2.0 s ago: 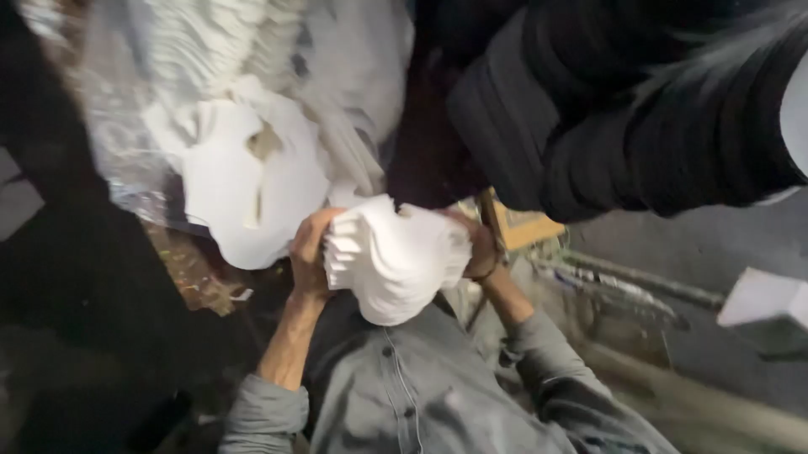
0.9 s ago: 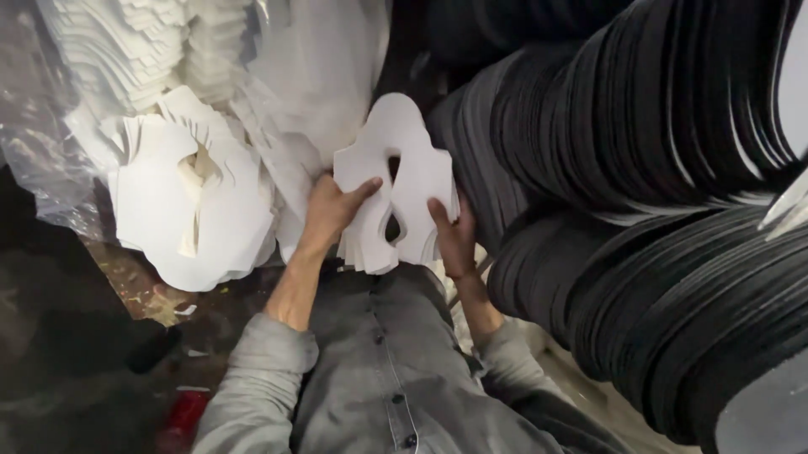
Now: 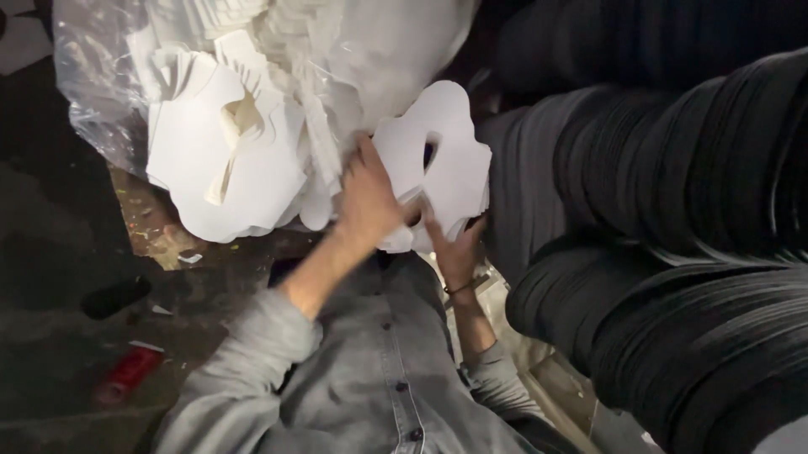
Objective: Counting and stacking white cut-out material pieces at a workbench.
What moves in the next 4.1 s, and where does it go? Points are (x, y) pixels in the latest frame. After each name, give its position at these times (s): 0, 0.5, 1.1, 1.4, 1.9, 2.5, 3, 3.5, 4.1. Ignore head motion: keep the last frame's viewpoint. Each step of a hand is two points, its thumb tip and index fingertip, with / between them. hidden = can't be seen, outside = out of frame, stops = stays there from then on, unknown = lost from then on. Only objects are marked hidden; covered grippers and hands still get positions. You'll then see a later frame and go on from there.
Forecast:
fanned bunch of white cut-out pieces: hidden hidden hidden hidden (15, 276) (45, 344) (101, 399) outside (85, 326)
left hand: (418, 199)/(369, 147) (416, 239)/(361, 165) (30, 309)/(24, 303) (10, 318)/(6, 304) outside/(45, 283) (8, 377)/(54, 312) (77, 437)/(101, 369) outside/(8, 345) (64, 367)/(107, 324)
right hand: (430, 218)/(478, 202) (435, 232)/(487, 216) (185, 237)/(177, 220) (195, 228)/(190, 205) (135, 258)/(110, 245) (141, 318)/(130, 274) (212, 247)/(196, 236) (219, 211)/(213, 202) (95, 328)/(74, 311)

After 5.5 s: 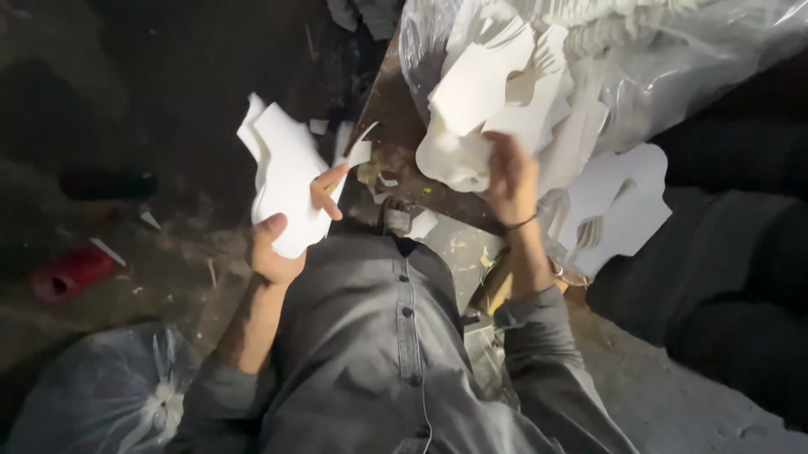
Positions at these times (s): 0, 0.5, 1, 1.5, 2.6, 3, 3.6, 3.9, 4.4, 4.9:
fanned bunch of white cut-out pieces: (294, 177) (388, 173) (295, 204) (324, 203) (273, 204) (321, 187) (310, 195) (328, 190) (344, 199) (317, 209)
left hand: (275, 216)/(311, 161) (357, 240)/(351, 220) (273, 255)/(314, 191) (307, 226)/(350, 178) (267, 252)/(299, 212) (320, 228)/(345, 194) (298, 231)/(341, 205) (322, 239)/(353, 195) (350, 244)/(379, 201) (320, 236)/(334, 182)
right hand: (495, 156)/(486, 136) (384, 277)/(381, 270) (467, 156)/(456, 139) (503, 144)/(498, 135) (418, 170)/(401, 141) (415, 210)/(405, 192) (491, 149)/(488, 148) (542, 144)/(546, 142) (517, 160)/(544, 153) (485, 150)/(481, 145)

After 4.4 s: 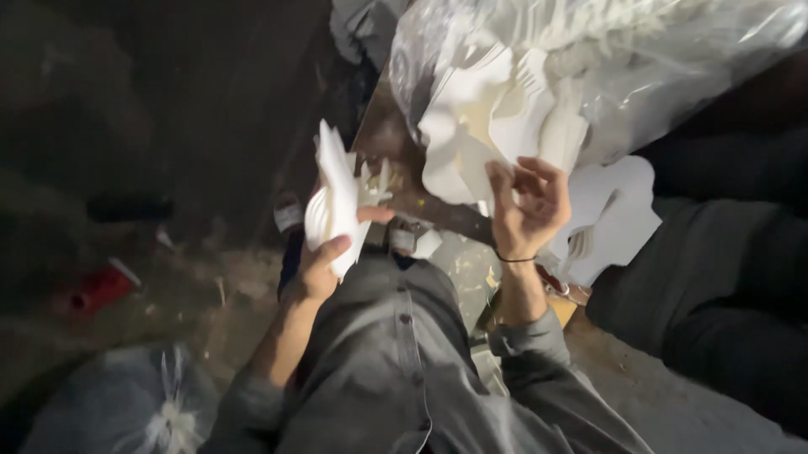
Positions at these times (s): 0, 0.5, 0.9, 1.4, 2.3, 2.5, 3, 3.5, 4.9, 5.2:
fanned bunch of white cut-out pieces: (337, 202) (314, 212) (322, 195) (321, 193) (281, 197) (296, 196) (316, 209) (316, 213) (300, 219) (298, 212)
left hand: (341, 241)/(371, 206) (315, 235)/(330, 189) (328, 226)/(335, 169) (295, 242)/(333, 227) (270, 240)/(301, 199) (276, 231)/(318, 205) (312, 241)/(348, 207) (317, 245)/(340, 198) (293, 250)/(326, 216) (288, 249)/(329, 214)
right hand: (497, 167)/(521, 160) (472, 161)/(468, 157) (591, 153)/(592, 124) (447, 173)/(443, 141) (427, 187)/(448, 143) (409, 159)/(443, 122) (530, 151)/(539, 117) (538, 141)/(548, 123) (405, 222)/(394, 209) (517, 146)/(513, 146)

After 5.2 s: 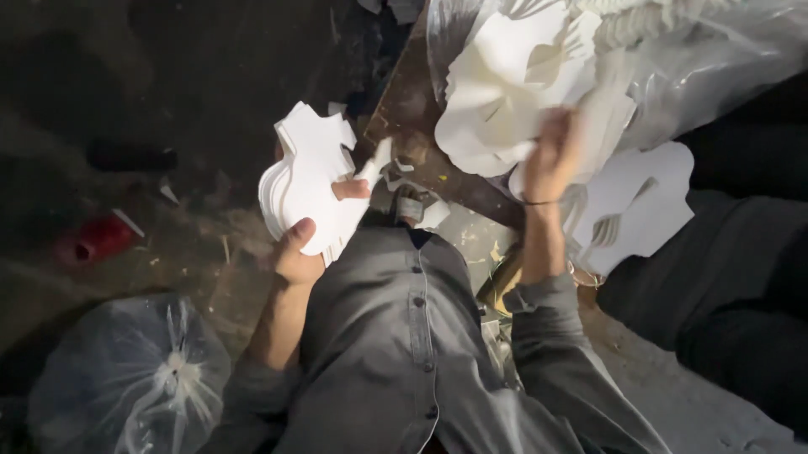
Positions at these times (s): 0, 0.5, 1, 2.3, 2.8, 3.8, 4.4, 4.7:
fanned bunch of white cut-out pieces: (316, 184) (320, 179) (309, 183) (350, 192) (313, 178) (341, 182) (340, 173) (307, 172)
left hand: (305, 225)/(348, 187) (302, 220)/(344, 173) (276, 225)/(309, 157) (348, 227)/(359, 173) (287, 215)/(289, 138) (314, 217)/(325, 187) (329, 221)/(331, 160) (264, 208)/(305, 164)
right hand: (551, 122)/(546, 121) (449, 133)/(455, 120) (519, 127)/(519, 125) (442, 189)/(470, 161) (479, 136)/(477, 115) (419, 188)/(404, 173) (426, 201)/(406, 181) (455, 168)/(440, 111)

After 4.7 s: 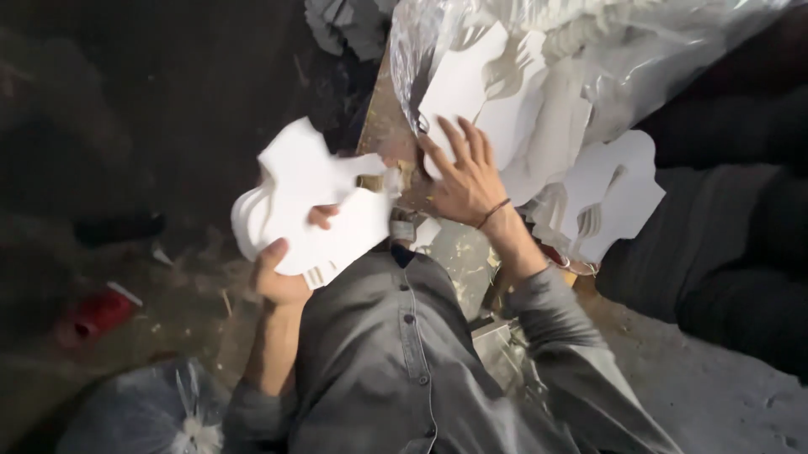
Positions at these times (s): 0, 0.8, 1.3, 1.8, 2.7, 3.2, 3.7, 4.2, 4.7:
fanned bunch of white cut-out pieces: (313, 208) (226, 208) (273, 220) (332, 254) (333, 295) (379, 248) (335, 282) (349, 270) (360, 257)
left hand: (280, 247)/(309, 201) (215, 236)/(219, 174) (277, 255)/(258, 195) (334, 279)/(334, 233) (321, 334)/(298, 267) (383, 285)/(367, 237) (299, 328)/(317, 262) (337, 306)/(328, 241) (354, 282)/(362, 249)
right hand: (445, 183)/(424, 134) (385, 175)/(391, 143) (424, 175)/(420, 153) (455, 152)/(455, 157) (431, 191)/(418, 165) (412, 290)/(408, 282) (456, 158)/(450, 147) (534, 136)/(540, 117) (409, 318)/(391, 304)

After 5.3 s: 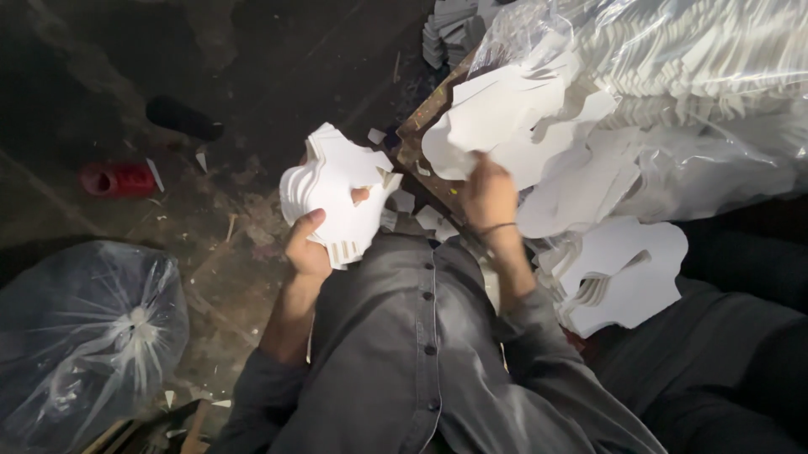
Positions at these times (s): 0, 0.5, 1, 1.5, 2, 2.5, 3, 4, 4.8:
fanned bunch of white cut-out pieces: (337, 194) (357, 188) (322, 196) (346, 192) (345, 184) (381, 187) (316, 187) (347, 191) (355, 186)
left hand: (316, 215)/(332, 170) (355, 209)/(375, 183) (291, 202)/(320, 170) (308, 205)/(344, 178) (324, 201)/(340, 165) (379, 232)/(376, 179) (303, 207)/(315, 165) (327, 212)/(340, 169) (328, 212)/(341, 173)
right hand: (473, 178)/(474, 154) (398, 209)/(385, 180) (519, 154)/(521, 134) (440, 175)/(434, 148) (500, 170)/(494, 156) (408, 239)/(390, 210) (520, 188)/(519, 169) (491, 151)/(486, 154) (452, 170)/(454, 148)

